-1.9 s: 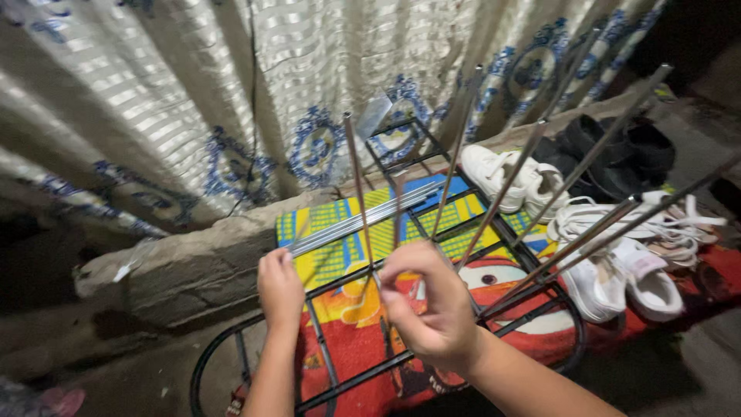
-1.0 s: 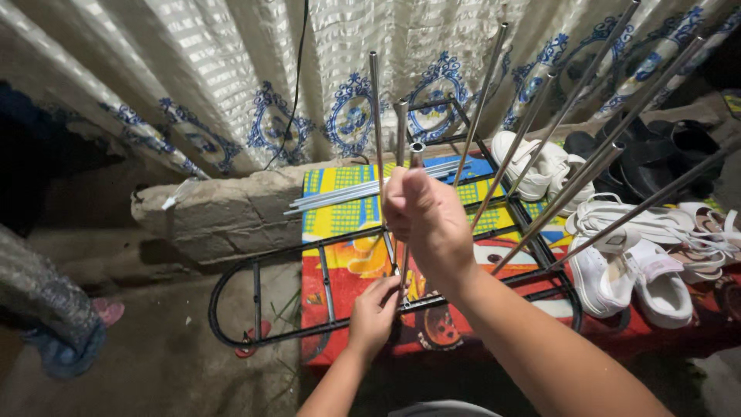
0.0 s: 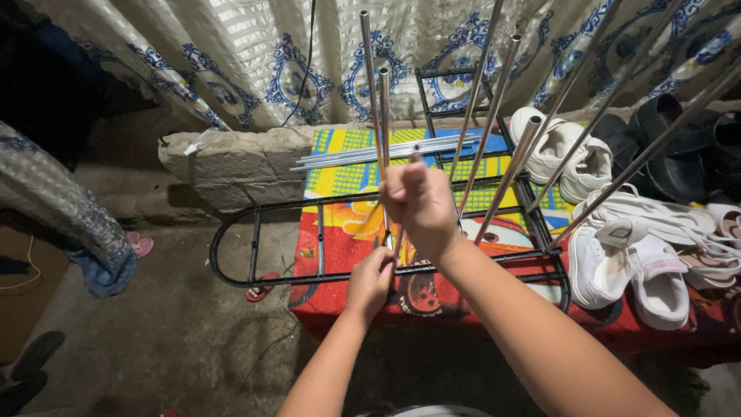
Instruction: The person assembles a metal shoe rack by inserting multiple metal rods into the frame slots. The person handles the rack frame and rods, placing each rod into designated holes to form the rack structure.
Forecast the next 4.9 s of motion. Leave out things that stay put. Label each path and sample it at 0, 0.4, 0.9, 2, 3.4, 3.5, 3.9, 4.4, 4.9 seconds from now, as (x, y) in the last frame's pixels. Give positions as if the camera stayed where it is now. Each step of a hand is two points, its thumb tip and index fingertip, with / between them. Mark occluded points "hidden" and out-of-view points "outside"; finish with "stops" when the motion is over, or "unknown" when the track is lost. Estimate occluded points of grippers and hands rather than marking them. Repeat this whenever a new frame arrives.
silver metal rod: (403, 220) (397, 214) (397, 210) (381, 200) stops
silver metal rod: hidden hidden hidden hidden (380, 157) (375, 156) (330, 92) (276, 107) (299, 152)
silver metal rod: hidden hidden hidden hidden (352, 163) (347, 155) (306, 81) (210, 103) (196, 148)
left hand: (393, 263)/(392, 258) (394, 263)/(391, 263) (394, 264)/(390, 262) (386, 251)/(374, 233) (343, 178)/(343, 177) (337, 172)/(337, 173) (290, 154)/(290, 151) (283, 197)/(294, 188) (252, 186)/(261, 200)
right hand: (419, 172)/(401, 205) (406, 164)/(394, 200) (403, 123)/(396, 176) (348, 138)/(364, 109) (361, 116)/(370, 98) (358, 115)/(370, 96) (230, 226)/(230, 204) (251, 154)/(259, 149) (293, 114)/(298, 138)

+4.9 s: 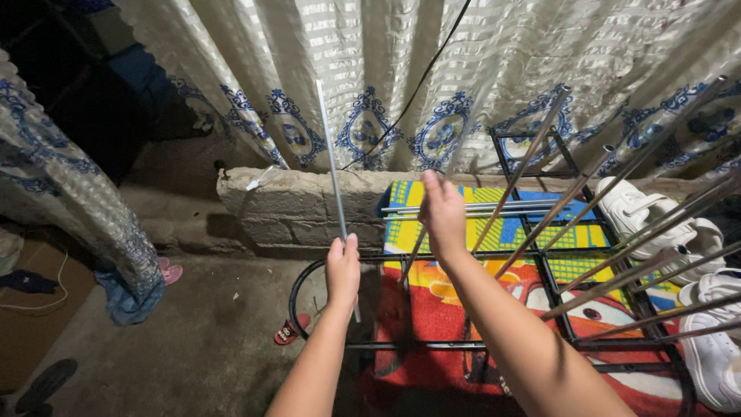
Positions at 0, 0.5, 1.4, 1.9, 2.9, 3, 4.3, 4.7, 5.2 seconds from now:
silver metal rod: (431, 214) (469, 157) (453, 166) (426, 173) (409, 170) stops
silver metal rod: (338, 203) (404, 214) (455, 207) (455, 207) (455, 207) (455, 207) (467, 198) (500, 163) (453, 205)
left hand: (352, 235)/(356, 249) (394, 230)/(401, 219) (414, 236)/(419, 230) (410, 232)/(409, 226) (407, 236)/(408, 230) (408, 235)/(408, 230) (409, 237)/(393, 206) (418, 241)/(401, 215) (419, 272)/(424, 263)
right hand: (432, 175)/(431, 199) (452, 160)/(444, 190) (427, 175)/(428, 202) (409, 181)/(412, 205) (424, 107)/(420, 148) (434, 104)/(425, 145) (447, 140)/(449, 135) (532, 119)/(504, 151) (468, 170)/(448, 201)

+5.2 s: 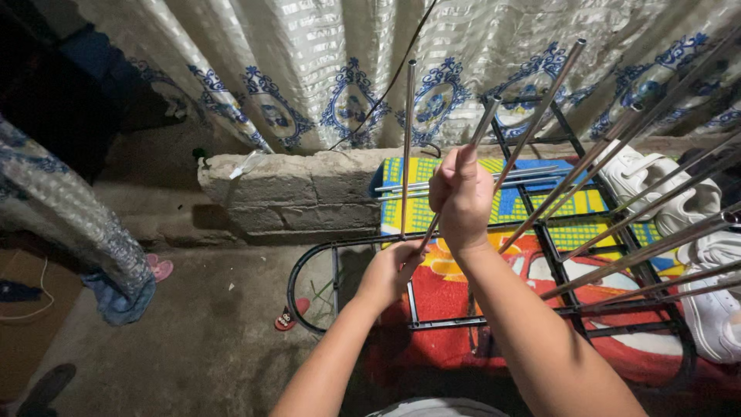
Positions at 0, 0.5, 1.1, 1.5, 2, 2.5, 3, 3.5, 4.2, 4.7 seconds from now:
silver metal rod: (455, 185) (446, 189) (452, 182) (441, 193) (425, 207) (425, 206) (431, 217) stops
silver metal rod: hidden hidden hidden hidden hidden hidden hidden hidden (473, 194) (472, 179)
left hand: (423, 257)/(427, 247) (424, 253)/(428, 247) (425, 255)/(426, 248) (418, 258)/(420, 250) (419, 263)/(416, 252) (422, 266)/(414, 261) (421, 265)/(410, 265) (427, 275)/(415, 245) (384, 252)/(376, 238) (377, 208)/(373, 202)
right hand: (475, 149)/(453, 183) (460, 157)/(443, 191) (469, 148)/(448, 181) (452, 165)/(433, 195) (430, 189)/(417, 203) (447, 137)/(438, 190) (472, 141)/(466, 191) (449, 155)/(439, 160) (413, 201)/(417, 195) (428, 179)/(424, 177)

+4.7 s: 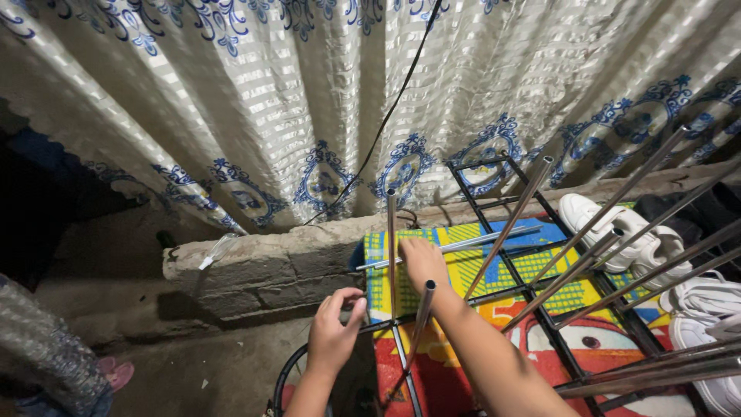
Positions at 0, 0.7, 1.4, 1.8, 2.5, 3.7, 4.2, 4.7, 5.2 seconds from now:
silver metal rod: (452, 250) (508, 210) (512, 375) (467, 366) (473, 371) (452, 408) (457, 410) (445, 409) outside
left hand: (363, 302)/(358, 295) (367, 300)/(365, 295) (420, 395)/(413, 381) outside/(438, 406) outside/(438, 410) outside outside outside outside/(406, 410)
right hand: (408, 255)/(404, 253) (510, 154)/(499, 151) (521, 327)/(487, 342) (481, 347)/(457, 360) (489, 342)/(466, 364) (480, 405)/(442, 396) (475, 355)/(488, 397) (466, 340)/(456, 386) (413, 248)/(413, 245)

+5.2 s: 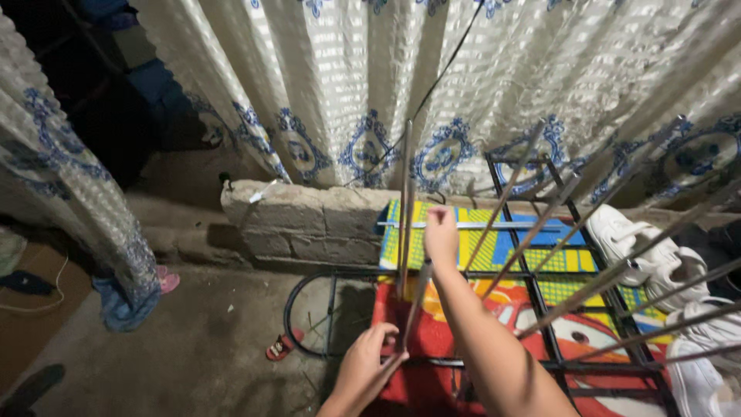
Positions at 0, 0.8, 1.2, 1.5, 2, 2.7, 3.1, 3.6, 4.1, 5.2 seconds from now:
black metal rack frame with upright rods: (469, 317) (469, 317) (469, 317) (469, 317) (486, 325) (528, 307) (573, 307) (568, 302) (564, 299) (472, 274)
silver metal rod: (556, 313) (556, 313) (556, 313) (556, 313) (556, 313) (631, 298) (689, 283) (678, 296) (691, 298) hidden
silver metal rod: (405, 195) (405, 195) (405, 195) (405, 195) (405, 195) (456, 166) (503, 159) (510, 182) (500, 171) (500, 164)
silver metal rod: (408, 247) (408, 247) (408, 247) (408, 247) (408, 247) (472, 218) (523, 206) (531, 220) (522, 226) (513, 209)
silver metal rod: (415, 310) (415, 310) (415, 310) (415, 310) (415, 310) (456, 287) (513, 263) (534, 264) (521, 269) (540, 265)
silver metal rod: (472, 225) (469, 217) (532, 80) (729, 282) outside outside outside outside outside (501, 273)
silver metal rod: (472, 227) (469, 220) (536, 86) (726, 292) outside outside outside outside outside (504, 274)
left hand: (403, 356)/(392, 334) (373, 340)/(369, 330) (387, 319)/(385, 310) (397, 306)/(395, 298) (414, 294)/(411, 281) (459, 269)/(458, 263) (508, 256)/(507, 252) (508, 263)/(509, 260) (506, 268)/(504, 261) (421, 304)/(438, 290)
right hand: (431, 208)/(433, 207) (425, 214)/(422, 205) (546, 57)/(532, 59) outside (724, 309)/outside outside outside outside outside (454, 290)/(437, 282)

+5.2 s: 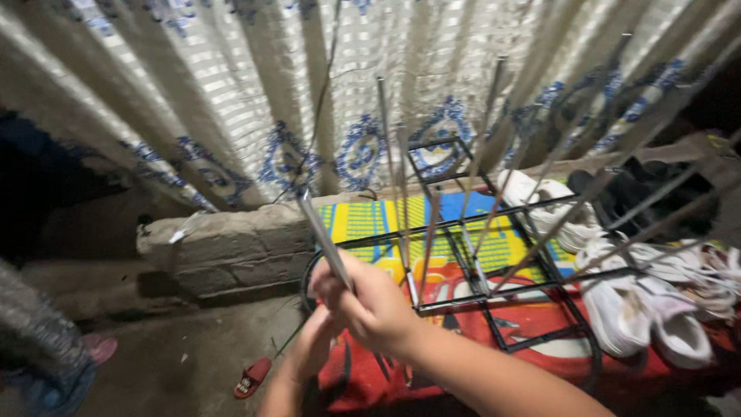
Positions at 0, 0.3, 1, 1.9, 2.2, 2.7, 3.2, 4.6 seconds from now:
black metal rack frame with upright rods: (469, 261) (469, 261) (469, 261) (469, 261) (469, 261) (380, 252) (380, 256) (360, 250)
silver metal rod: (391, 156) (391, 156) (391, 156) (391, 156) (391, 156) (400, 150) (398, 152) (374, 143)
silver metal rod: (405, 199) (405, 199) (405, 199) (405, 199) (405, 199) (420, 192) (420, 192) (400, 187)
silver metal rod: (427, 249) (427, 249) (427, 249) (427, 249) (427, 249) (448, 248) (450, 244) (436, 244)
silver metal rod: (342, 272) (307, 248) (326, 171) (334, 162) (320, 169) (303, 160) (331, 166) (294, 160)
silver metal rod: (345, 272) (303, 250) (274, 213) (302, 254) (301, 253) (301, 255) (298, 258) (269, 218)
left hand: (336, 309)/(354, 290) (324, 290)/(325, 284) (278, 232)/(280, 236) (310, 254)/(307, 253) (307, 254)/(306, 255) (310, 254)/(303, 251) (309, 255)/(304, 254) (277, 224)/(285, 222)
right hand: (338, 292)/(319, 290) (285, 242)/(281, 232) (313, 187)/(324, 184) (323, 180)/(329, 176) (310, 190)/(314, 180) (294, 180)/(297, 179) (316, 172)/(317, 196) (301, 183)/(309, 175)

